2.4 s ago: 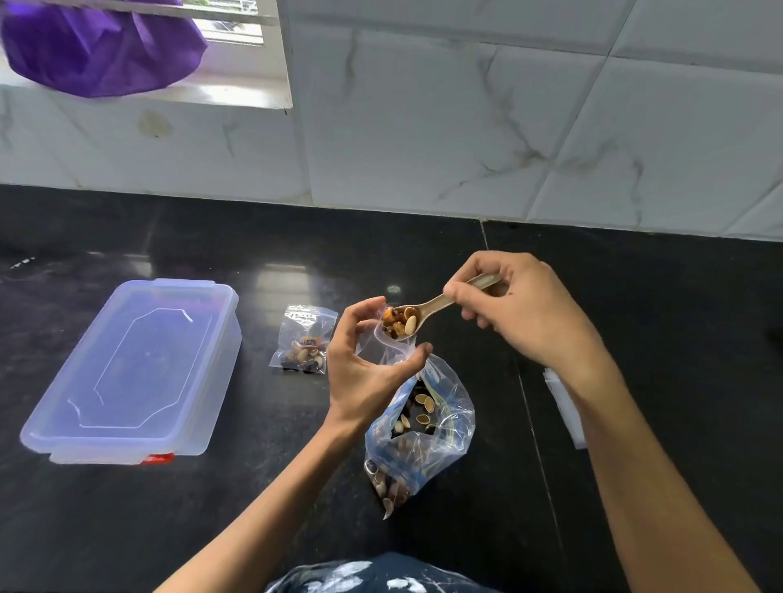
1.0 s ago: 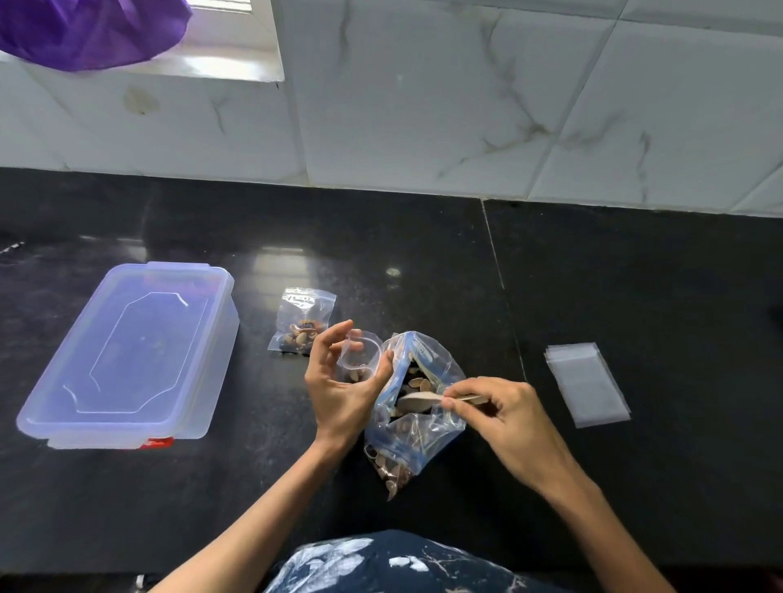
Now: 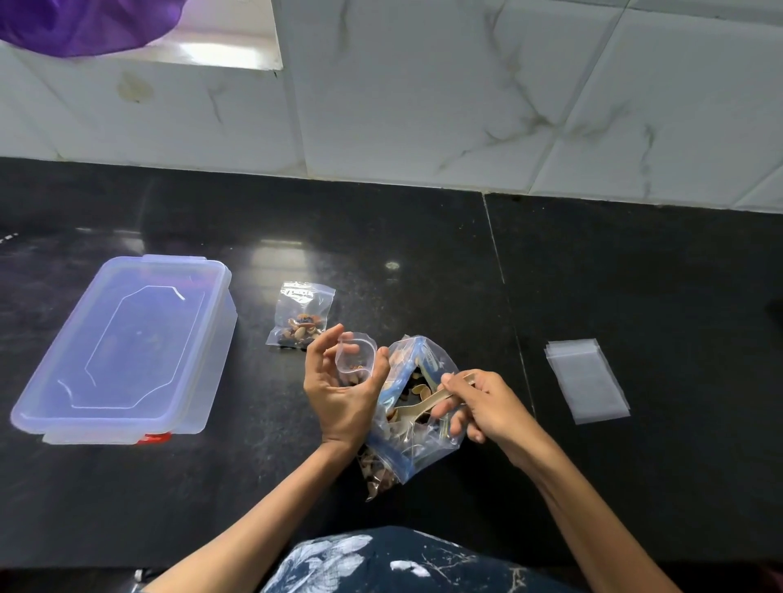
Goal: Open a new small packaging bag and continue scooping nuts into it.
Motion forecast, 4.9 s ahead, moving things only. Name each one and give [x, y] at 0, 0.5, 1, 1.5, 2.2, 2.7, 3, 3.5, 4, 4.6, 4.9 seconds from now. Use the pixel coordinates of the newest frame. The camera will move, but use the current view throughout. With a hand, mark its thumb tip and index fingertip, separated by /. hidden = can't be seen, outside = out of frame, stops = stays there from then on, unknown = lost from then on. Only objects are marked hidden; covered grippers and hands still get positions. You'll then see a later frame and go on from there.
wooden spoon: [428, 402] [470, 389] [463, 268] [428, 294] [455, 389] [430, 379] stops
small clear zip bag: [354, 361] [356, 352] [381, 323] [382, 324] [366, 315] [365, 302] [361, 278] [357, 289] [352, 288] [333, 287] [309, 294]
left hand: [386, 350]/[344, 321] [391, 342]/[345, 312] [421, 323]/[375, 279] [425, 316]/[375, 274] [405, 307]/[356, 270] [400, 289]/[357, 263] [411, 264]/[339, 233] [352, 263]/[361, 266] [347, 259]/[357, 264] [309, 250]/[333, 259] [297, 296]/[308, 301]
right hand: [442, 373]/[435, 388] [491, 360]/[483, 377] [490, 225]/[480, 250] [413, 296]/[417, 293] [459, 361]/[464, 378] [421, 348]/[444, 267] [379, 298]/[371, 255] [368, 260]/[361, 262] [362, 259]/[355, 263] [361, 257]/[355, 260] [333, 293]/[331, 294]

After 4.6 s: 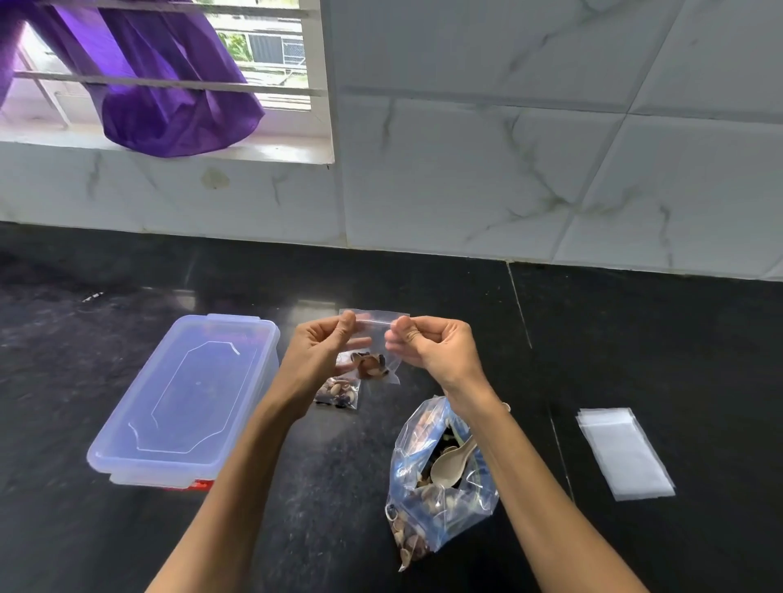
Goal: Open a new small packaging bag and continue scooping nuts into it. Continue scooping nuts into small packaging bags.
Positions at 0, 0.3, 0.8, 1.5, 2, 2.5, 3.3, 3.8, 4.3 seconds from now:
large clear and blue bag of nuts: [439, 481] [439, 481] [439, 481] [439, 481] [439, 481] [439, 481] [450, 459] [454, 444] [450, 451]
small clear zip bag: [372, 347] [349, 352] [340, 361] [335, 381] stops
left hand: [353, 314]/[373, 322] [339, 354]/[347, 359] [313, 376]/[310, 365] [309, 390]/[305, 378] [317, 392]/[313, 386] [374, 390]/[377, 387] [425, 401]/[418, 436] [433, 392]/[436, 415] [438, 385]/[407, 366]
right hand: [398, 321]/[391, 323] [370, 353]/[368, 353] [353, 380]/[357, 376] [353, 395]/[350, 389] [361, 389]/[361, 382] [432, 372]/[430, 353] [480, 416]/[475, 409] [483, 403]/[478, 398] [512, 412]/[511, 403]

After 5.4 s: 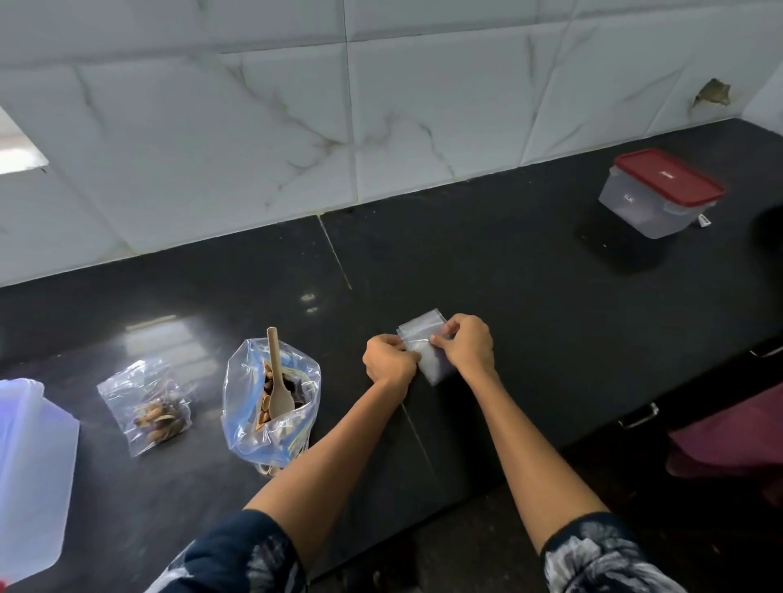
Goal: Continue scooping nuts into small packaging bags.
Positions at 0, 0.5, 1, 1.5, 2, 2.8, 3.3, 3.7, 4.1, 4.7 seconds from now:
small clear zip bag: [425, 342] [362, 334] [228, 371] [171, 333] [161, 321] [173, 334] [181, 338] [200, 337] [198, 352] [195, 353]
left hand: [418, 355]/[399, 342] [341, 300]/[335, 297] [211, 354]/[210, 353] [181, 330]/[204, 344] [188, 314]/[188, 317] [196, 332]/[202, 336] [197, 333]/[208, 342] [203, 322]/[213, 329] [197, 332]/[209, 346] [206, 334]/[206, 338]
right hand: [431, 337]/[442, 335] [369, 318]/[368, 318] [230, 338]/[234, 328] [189, 351]/[190, 351] [191, 329]/[169, 329] [181, 365]/[182, 343] [203, 337]/[188, 339] [205, 332]/[207, 330] [202, 325]/[204, 337] [190, 337]/[194, 342]

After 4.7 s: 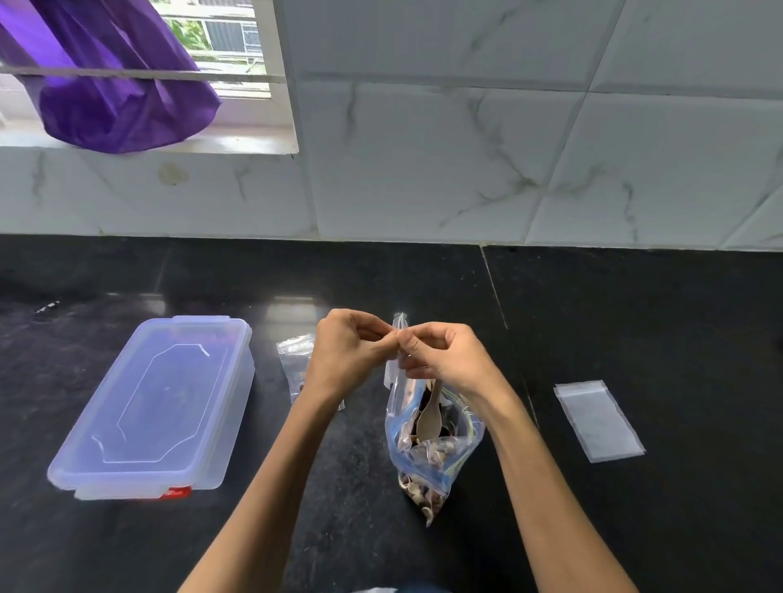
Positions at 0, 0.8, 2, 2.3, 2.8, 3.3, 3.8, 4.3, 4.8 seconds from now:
wooden spoon: [434, 396] [434, 396] [434, 396] [434, 396] [438, 394] [446, 412] [462, 414] [452, 432] [451, 419]
small clear zip bag: [396, 348] [393, 329] [390, 335] [382, 352] [373, 420] [393, 442] [402, 450] [402, 460] [402, 450]
left hand: [406, 334]/[402, 337] [390, 332]/[384, 335] [421, 358]/[402, 305] [417, 372]/[393, 312] [405, 444]/[380, 383] [421, 463]/[401, 404] [428, 472]/[407, 415] [427, 478]/[399, 435] [433, 459]/[398, 424]
right hand: [396, 333]/[392, 338] [424, 345]/[416, 357] [424, 321]/[418, 312] [440, 361]/[439, 332] [435, 371]/[435, 378] [447, 385]/[445, 393] [461, 383]/[463, 403] [454, 400]/[453, 414] [458, 382]/[454, 389]

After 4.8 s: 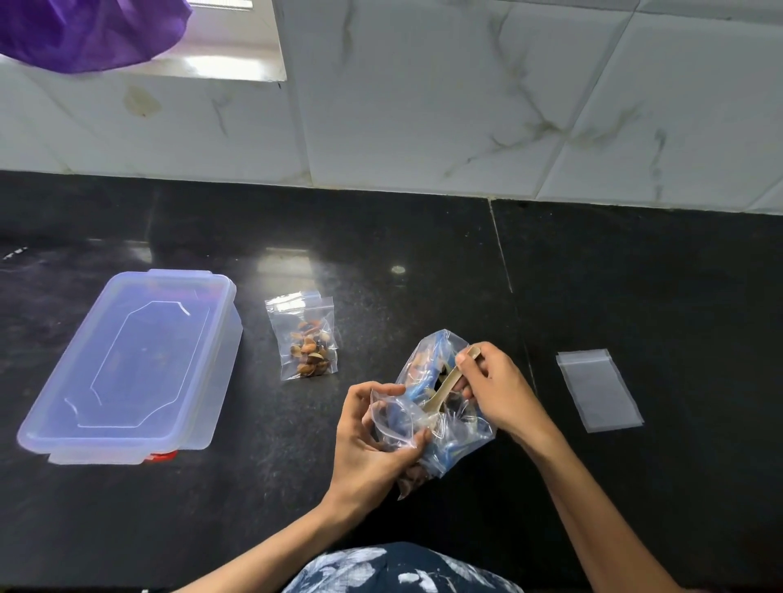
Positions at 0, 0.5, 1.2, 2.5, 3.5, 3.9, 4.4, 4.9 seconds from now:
wooden spoon: [448, 385] [447, 385] [486, 335] [448, 323] [458, 389] [463, 395] [466, 392] [455, 402]
small clear zip bag: [396, 421] [406, 422] [405, 376] [406, 360] [393, 438] [398, 438] [397, 442] [398, 445]
left hand: [429, 431]/[393, 393] [439, 436]/[402, 393] [452, 395]/[409, 330] [447, 374]/[407, 328] [424, 472]/[399, 414] [433, 465]/[400, 409] stops
right hand: [458, 350]/[453, 357] [443, 350]/[438, 358] [499, 292]/[489, 296] [463, 320]/[453, 311] [464, 358]/[461, 368] [467, 360]/[466, 374] [483, 355]/[475, 366] [459, 369]/[456, 381]

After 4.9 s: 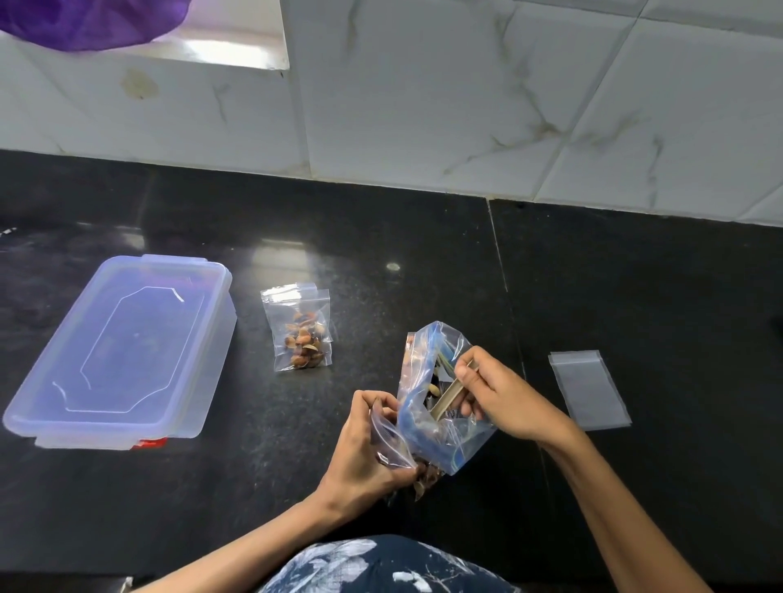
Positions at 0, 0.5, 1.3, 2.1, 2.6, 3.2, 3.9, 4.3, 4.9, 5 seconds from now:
wooden spoon: [449, 396] [478, 371] [506, 338] [469, 329] [496, 315] [462, 392] [466, 398] stops
small clear zip bag: [390, 438] [367, 427] [392, 388] [420, 361] [403, 343] [358, 313] [417, 300] [406, 288] stops
left hand: [420, 460]/[394, 406] [414, 436]/[373, 397] [451, 408]/[396, 356] [462, 371]/[432, 329] [456, 350]/[416, 309] [400, 294]/[357, 258] [405, 252]/[411, 268] [393, 243]/[389, 256] [411, 254]/[415, 258] [409, 253]/[415, 260]
right hand: [453, 364]/[450, 377] [505, 342]/[495, 349] [538, 305]/[523, 314] [479, 303]/[473, 304] [517, 308]/[512, 299] [470, 363]/[468, 365] [422, 267]/[407, 271] [420, 256]/[414, 259] [415, 248]/[402, 256] [417, 249]/[402, 256]

